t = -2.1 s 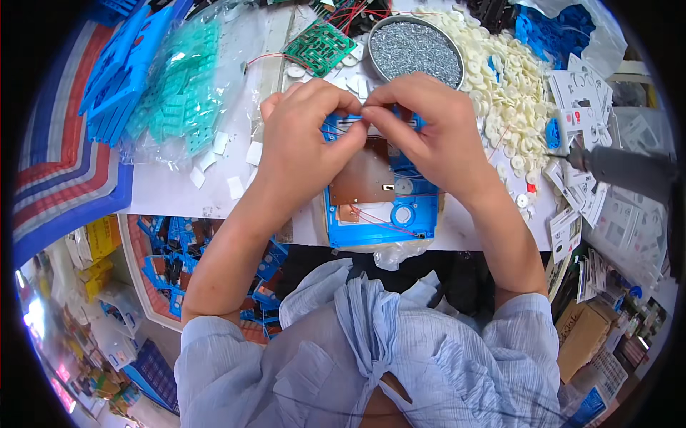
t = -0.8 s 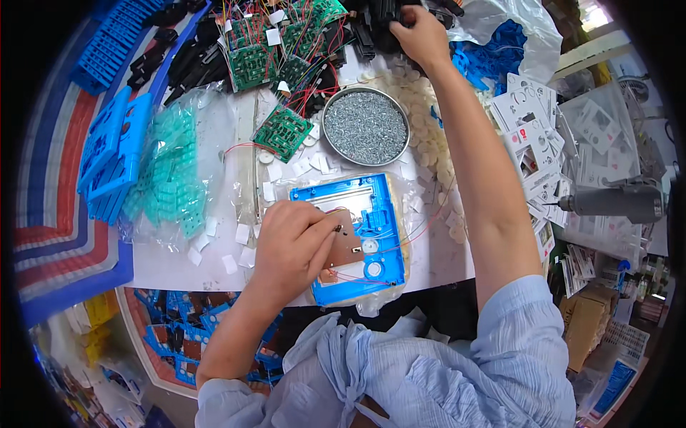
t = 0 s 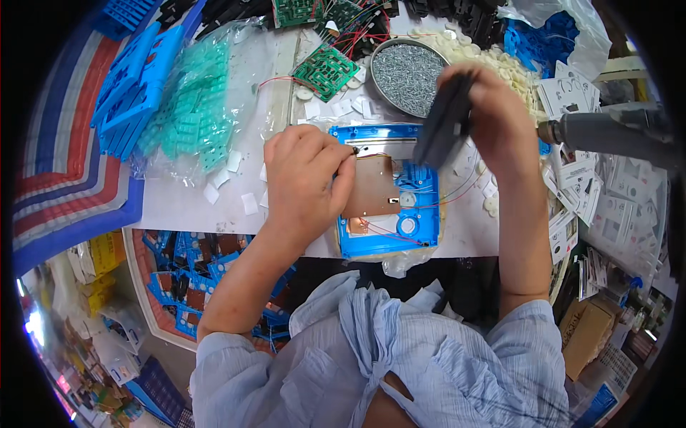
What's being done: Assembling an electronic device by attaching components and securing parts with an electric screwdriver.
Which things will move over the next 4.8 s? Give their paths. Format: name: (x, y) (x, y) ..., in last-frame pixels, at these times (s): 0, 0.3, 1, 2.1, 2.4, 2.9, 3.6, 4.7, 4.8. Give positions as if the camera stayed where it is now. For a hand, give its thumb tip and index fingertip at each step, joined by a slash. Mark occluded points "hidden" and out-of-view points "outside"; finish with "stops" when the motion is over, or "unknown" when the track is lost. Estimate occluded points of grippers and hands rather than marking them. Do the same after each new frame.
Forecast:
long black plastic module: (444, 120) (392, 168) (403, 178) (398, 196) (408, 198) (402, 194) (383, 186) (391, 185) (390, 185)
small black switch with red wires: (355, 151) (354, 146) (352, 146) hidden hidden hidden (380, 162) hidden hidden
left hand: (345, 160)/(347, 153) (346, 157)/(346, 147) (339, 155)/(342, 145) (357, 182)/(366, 170) (359, 187)/(357, 179) (361, 191)/(361, 173) (365, 172)/(370, 160) (365, 162)/(364, 157) (366, 161)/(364, 156)
right hand: (468, 93)/(447, 78) (389, 173)/(375, 139) (418, 201)/(415, 155) (407, 213)/(401, 170) (407, 212)/(403, 170) (405, 209)/(401, 167) (395, 180)/(391, 156) (406, 206)/(400, 160) (407, 206)/(400, 161)

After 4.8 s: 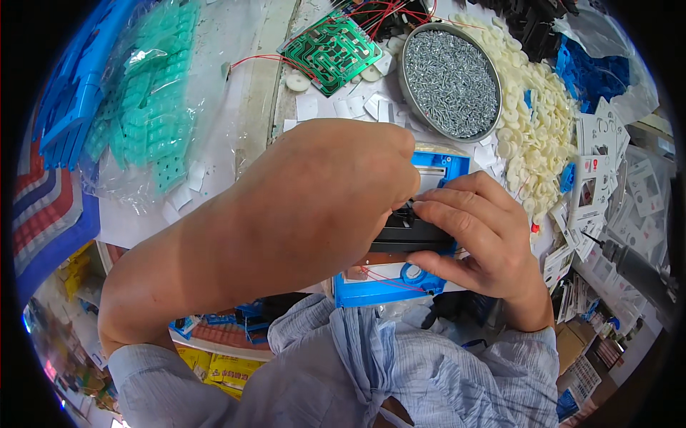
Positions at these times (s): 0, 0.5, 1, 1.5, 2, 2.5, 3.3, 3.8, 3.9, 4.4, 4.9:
long black plastic module: (405, 231) (414, 236) (403, 234) (403, 229) (397, 230) (381, 226) (404, 235) (398, 237) (394, 237) (406, 237) (408, 235)
left hand: (380, 202)/(379, 198) (382, 211)/(380, 204) (377, 212)/(375, 206) (359, 230)/(368, 219) (361, 244)/(373, 210) (360, 246)/(368, 208) (363, 259)/(380, 215) (366, 258)/(382, 218) (366, 260)/(381, 218) (372, 236)/(379, 211) (371, 233)/(366, 212)
right hand: (420, 256)/(425, 206) (419, 256)/(421, 205) (420, 256)/(422, 206) (414, 254)/(419, 206) (410, 253)/(409, 208) (411, 255)/(391, 210) (415, 257)/(419, 206) (415, 260)/(411, 217) (419, 260)/(410, 221) (426, 259)/(415, 207) (424, 259)/(418, 210)

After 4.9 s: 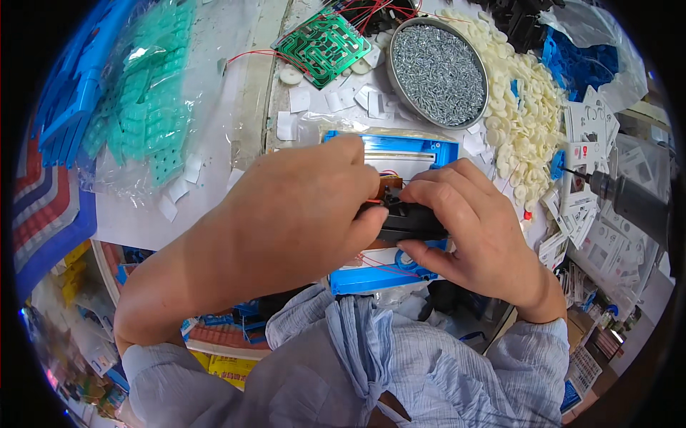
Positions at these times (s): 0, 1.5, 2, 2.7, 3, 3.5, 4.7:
long black plastic module: (401, 219) (396, 219) (401, 217) (414, 217) (419, 221) (406, 221) (395, 220)
left hand: (364, 218)/(358, 198) (362, 198)/(363, 189) (357, 198)/(367, 188) (378, 197)/(384, 187) (378, 210)/(378, 194) (376, 203)/(373, 196) (355, 237)/(371, 202)
right hand: (417, 244)/(409, 194) (413, 242)/(400, 174) (413, 239)/(416, 165) (413, 242)/(419, 179) (413, 243)/(420, 183) (413, 243)/(417, 184) (408, 242)/(400, 200)

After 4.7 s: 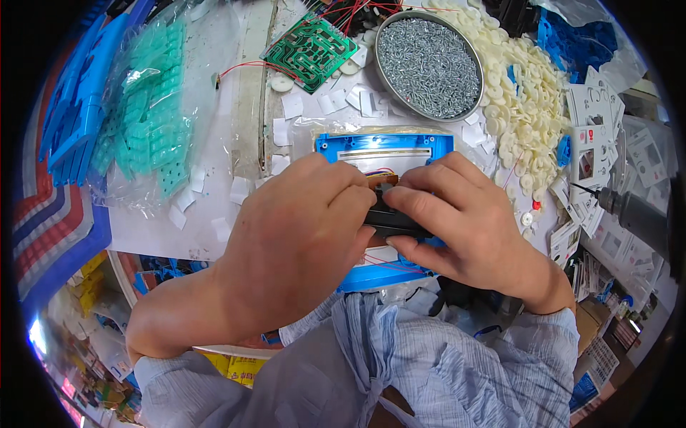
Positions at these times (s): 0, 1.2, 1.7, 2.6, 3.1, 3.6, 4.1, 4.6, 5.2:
gray electric screwdriver: (644, 219) (644, 219) (644, 219) (587, 349) (601, 311) (582, 258) (565, 288) (554, 292) (662, 219)
long black plastic module: (388, 217) (401, 212) (401, 216) (401, 216) (396, 215) (393, 214) (391, 215) (389, 217) (401, 211)
left hand: (353, 235)/(365, 200) (388, 124)/(384, 107) (424, 79)/(426, 82) (384, 246)/(398, 240) (372, 238)/(373, 203) (366, 235)/(372, 200) (369, 237)/(371, 206) (373, 235)/(372, 209) (364, 228)/(377, 198)
right hand: (408, 239)/(395, 197) (415, 240)/(424, 182) unknown

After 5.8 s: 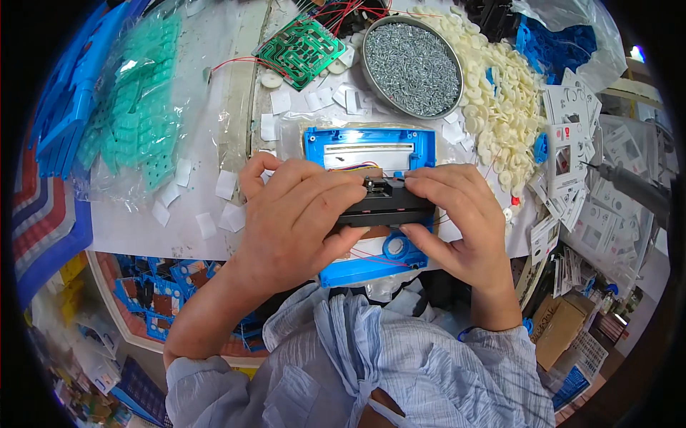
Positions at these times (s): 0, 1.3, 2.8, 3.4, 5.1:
gray electric screwdriver: (641, 192) (621, 192) (595, 221) (552, 241) (593, 222)
left hand: (353, 222)/(359, 191) (352, 227)/(359, 196) (359, 234)/(359, 199) (359, 232)/(362, 198) (368, 225)/(374, 191)

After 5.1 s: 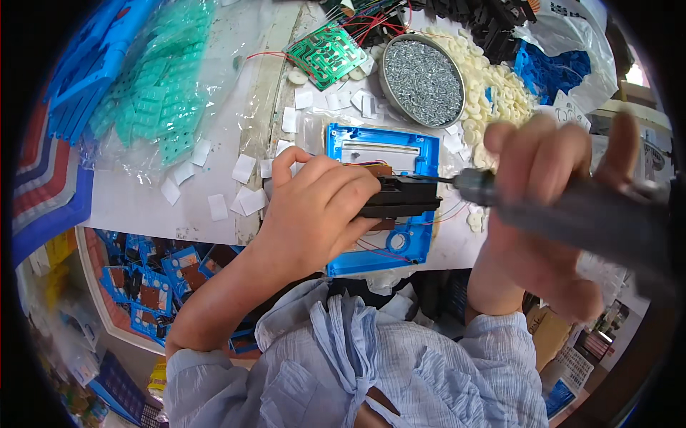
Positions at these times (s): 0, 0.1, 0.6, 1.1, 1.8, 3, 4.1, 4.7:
gray electric screwdriver: (573, 214) (629, 181) (629, 181) (629, 181) (528, 119) (634, 226) stops
long black plastic module: (392, 197) (381, 196) (414, 207) (496, 192) (496, 192) (496, 192) hidden hidden
long black plastic module: hidden hidden hidden hidden hidden hidden (427, 90) (396, 190)
small black switch with red wires: hidden hidden (360, 175) (343, 173) (358, 182) (366, 188) (325, 168) (365, 179)
left hand: (368, 220)/(377, 186) (358, 220)/(361, 188) (341, 179)/(350, 171) (332, 180)/(333, 171) (342, 190)/(342, 183) (352, 191)/(360, 185) (317, 174)/(320, 167) (348, 186)/(352, 181)
right hand: (565, 317)/(556, 94) (420, 229)/(458, 103) (442, 230)/(450, 186) (523, 229)/(542, 207) (437, 90)/(452, 61) (394, 153)/(403, 94) (483, 111)/(457, 86) (441, 214)/(448, 165)

